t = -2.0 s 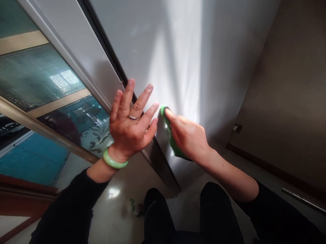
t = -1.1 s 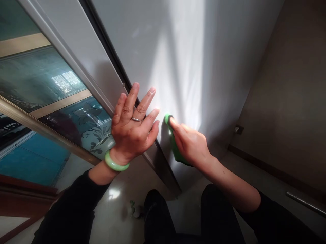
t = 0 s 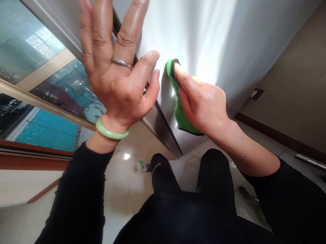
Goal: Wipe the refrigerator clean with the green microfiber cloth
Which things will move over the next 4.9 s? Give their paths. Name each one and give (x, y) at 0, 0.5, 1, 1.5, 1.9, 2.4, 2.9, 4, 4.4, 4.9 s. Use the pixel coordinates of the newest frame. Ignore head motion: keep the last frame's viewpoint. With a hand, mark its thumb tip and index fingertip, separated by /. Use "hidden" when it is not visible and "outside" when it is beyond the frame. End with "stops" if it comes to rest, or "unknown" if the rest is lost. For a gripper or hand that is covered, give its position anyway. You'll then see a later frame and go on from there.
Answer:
green and gray microfiber cloth: (180, 108) (178, 102) (178, 112) (178, 105) (179, 107) (175, 106) (178, 105) (179, 110) (172, 110) (173, 117)
left hand: (154, 66)/(154, 60) (164, 73)/(156, 63) (166, 73)/(159, 69) (159, 71)/(159, 69) (160, 68)/(157, 66) (159, 69)/(156, 68) (160, 71)/(156, 65) (163, 70)/(158, 62) (158, 79)/(157, 65) (155, 80)/(150, 67)
right hand: (181, 83)/(170, 64) (185, 86)/(172, 65) (182, 92)/(174, 70) (184, 86)/(172, 63) (181, 85)/(172, 60) (176, 99)/(170, 78) (181, 90)/(173, 65) (177, 95)/(170, 74) (176, 111)/(169, 95) (176, 115)/(170, 101)

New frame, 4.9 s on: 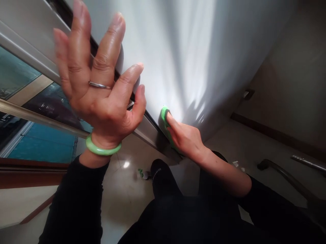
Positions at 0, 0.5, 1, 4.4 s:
green and gray microfiber cloth: (167, 125) (164, 115) (173, 122) (194, 167)
left hand: (140, 96)/(136, 82) (135, 103)/(135, 79) (138, 103)/(136, 74) (137, 98)/(113, 24)
right hand: (169, 123)/(163, 109) (168, 118)/(162, 100) (175, 114)/(170, 97) (190, 153)/(199, 156)

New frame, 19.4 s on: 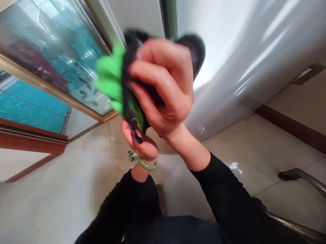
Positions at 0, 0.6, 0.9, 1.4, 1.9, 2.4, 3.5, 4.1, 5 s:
green and gray microfiber cloth: (135, 78) (167, 128) (172, 134) (176, 148) (206, 161) (203, 146) (174, 138) (175, 146) (176, 154)
left hand: (135, 132)/(130, 114) (138, 127)/(138, 110) (137, 131)/(140, 124) (159, 143)/(160, 144) (203, 156)/(202, 143) (198, 136)/(200, 135) (241, 233)/(246, 225) (227, 207)/(235, 206) (230, 213)/(238, 212)

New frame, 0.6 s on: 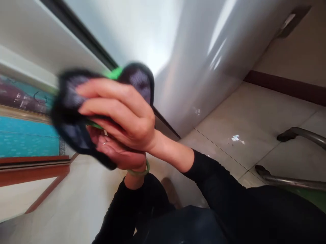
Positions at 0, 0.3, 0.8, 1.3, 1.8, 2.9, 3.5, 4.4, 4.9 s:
green and gray microfiber cloth: (146, 128) (158, 132) (172, 140) (201, 148) (194, 134) (164, 133) (170, 140) (174, 146) (176, 144)
left hand: (108, 139)/(106, 119) (108, 143)/(111, 134) (132, 152)/(136, 151) (195, 144)/(193, 131) (186, 125)/(188, 123) (241, 218)/(245, 208) (227, 191)/(234, 188) (230, 196)/(238, 193) (228, 193)/(236, 190)

